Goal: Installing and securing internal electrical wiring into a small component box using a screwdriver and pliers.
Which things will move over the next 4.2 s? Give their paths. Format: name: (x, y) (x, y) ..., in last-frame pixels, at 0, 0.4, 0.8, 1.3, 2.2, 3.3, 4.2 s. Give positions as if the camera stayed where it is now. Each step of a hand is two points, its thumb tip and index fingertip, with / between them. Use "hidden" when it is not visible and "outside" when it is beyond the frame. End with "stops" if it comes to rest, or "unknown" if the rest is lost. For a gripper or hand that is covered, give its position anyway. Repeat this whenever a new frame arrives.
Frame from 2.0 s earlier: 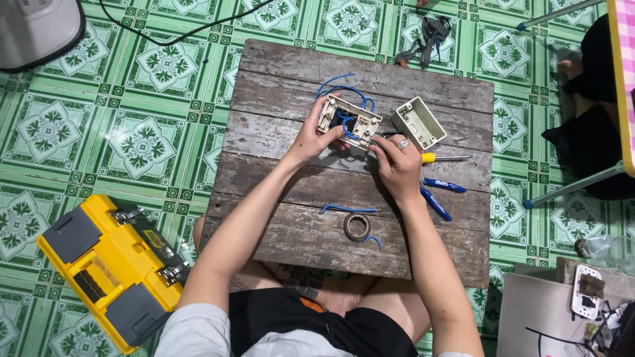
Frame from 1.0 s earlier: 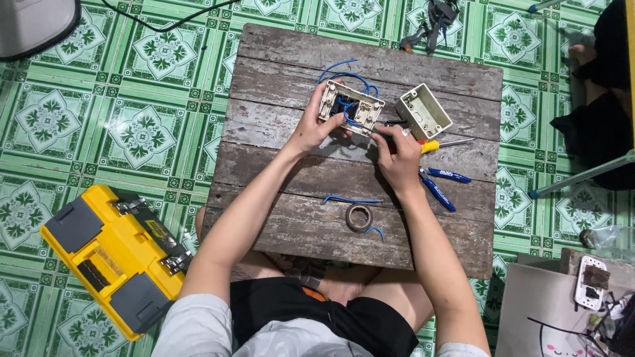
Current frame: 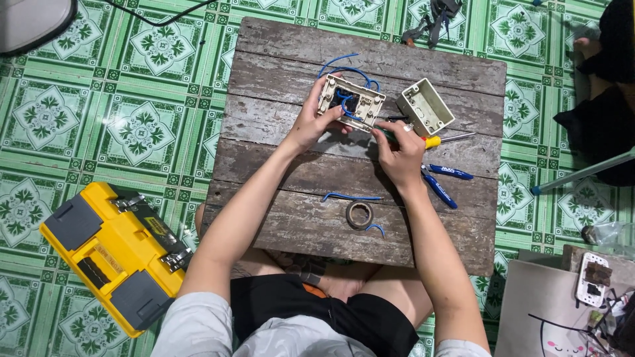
left hand: (344, 107)/(338, 73) (345, 109)/(339, 71) (347, 110)/(341, 72) (348, 111)/(343, 74) (347, 110)/(342, 70) (340, 110)/(328, 80) (336, 112)/(325, 83)

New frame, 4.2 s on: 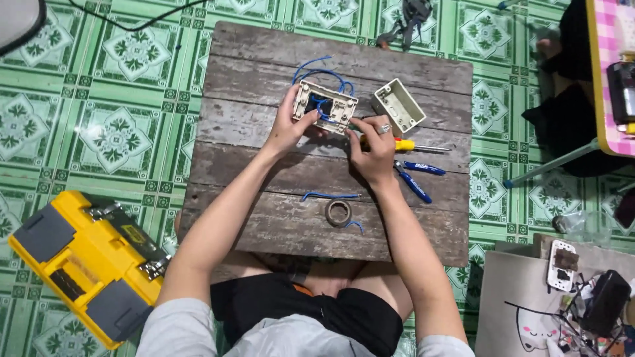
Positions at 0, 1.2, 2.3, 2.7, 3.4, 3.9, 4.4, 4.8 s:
beige switch plate with blue wire: (324, 107) (328, 108) (338, 122) (351, 119) (349, 117) (348, 119) (346, 122) (333, 111)
green-handled screwdriver: (357, 133) (357, 133) (375, 129) (380, 139) (372, 141) (371, 142) (374, 141) (383, 126)
left hand: (318, 113)/(306, 84) (324, 111)/(315, 80) (333, 128)/(327, 90) (340, 130)/(339, 121) (336, 124)/(338, 124) (338, 123)/(338, 122) (347, 126)/(345, 107) (326, 111)/(333, 103)
right hand: (347, 128)/(349, 120) (349, 128)/(347, 125) (353, 126)/(364, 109) (356, 125)/(361, 129) (351, 122)/(357, 127) (351, 123)/(355, 122) (348, 123)/(352, 131) (374, 128)/(376, 116)

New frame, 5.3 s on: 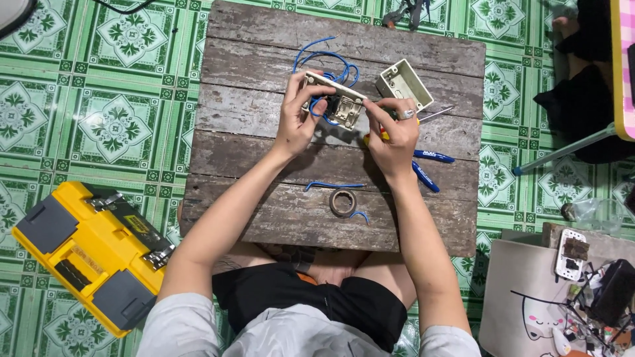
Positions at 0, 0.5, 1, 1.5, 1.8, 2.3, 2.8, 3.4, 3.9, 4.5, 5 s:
green-handled screwdriver: (388, 114) (386, 112) (385, 112) (380, 117) (436, 89) (373, 113) (380, 115) (372, 117) (379, 119) stops
left hand: (327, 99)/(336, 90) (331, 103)/(337, 93) (331, 103)/(338, 94) (326, 99)/(333, 90) (315, 96)/(322, 86) (311, 92)/(332, 88) (316, 96)/(336, 94) (316, 98)/(335, 97) (322, 106)/(337, 106) (326, 109)/(340, 106) (324, 106)/(339, 98)
right hand: (370, 109)/(361, 101) (367, 111)/(360, 102) (367, 111)/(359, 105) (368, 112)/(365, 103) (463, 67)/(452, 58) (367, 109)/(365, 105) (365, 110)/(366, 105) (362, 114)/(365, 102) (367, 114)/(378, 93) (376, 111)/(385, 90) (374, 112)/(387, 88)

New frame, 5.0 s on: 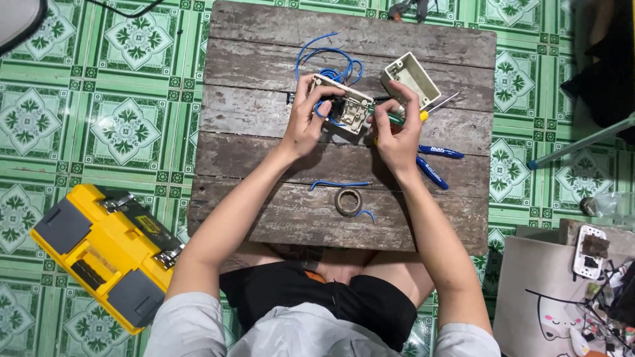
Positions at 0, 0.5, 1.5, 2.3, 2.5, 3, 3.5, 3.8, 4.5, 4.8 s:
left hand: (328, 102)/(344, 94) (326, 106)/(341, 99) (329, 107)/(343, 100) (329, 106)/(343, 100) (328, 106)/(342, 99) (329, 108)/(344, 101) (329, 109)/(343, 100) (330, 109)/(344, 101) (334, 114)/(346, 100) (327, 110)/(347, 98)

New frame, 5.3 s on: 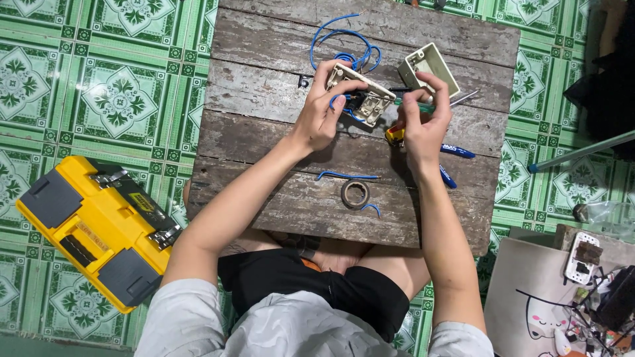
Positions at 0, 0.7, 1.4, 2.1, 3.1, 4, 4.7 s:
beige switch plate with blue wire: (361, 95) (360, 96) (358, 95) (356, 93) (355, 96) (353, 112) (354, 114)
green-handled screwdriver: (412, 103) (411, 104) (410, 103) (410, 103) (407, 98) (383, 104) (388, 106)
left hand: (346, 96)/(368, 89) (347, 98)/(368, 90) (351, 98)/(362, 89) (348, 91)/(358, 84) (353, 91)/(355, 83) (345, 92)/(342, 93) (349, 93)/(344, 95)
right hand: (406, 97)/(418, 76) (408, 97)/(422, 72) (402, 102)/(415, 77) (406, 105)/(424, 76) (404, 96)/(411, 82) (379, 110)/(377, 96) (385, 109)/(384, 96)

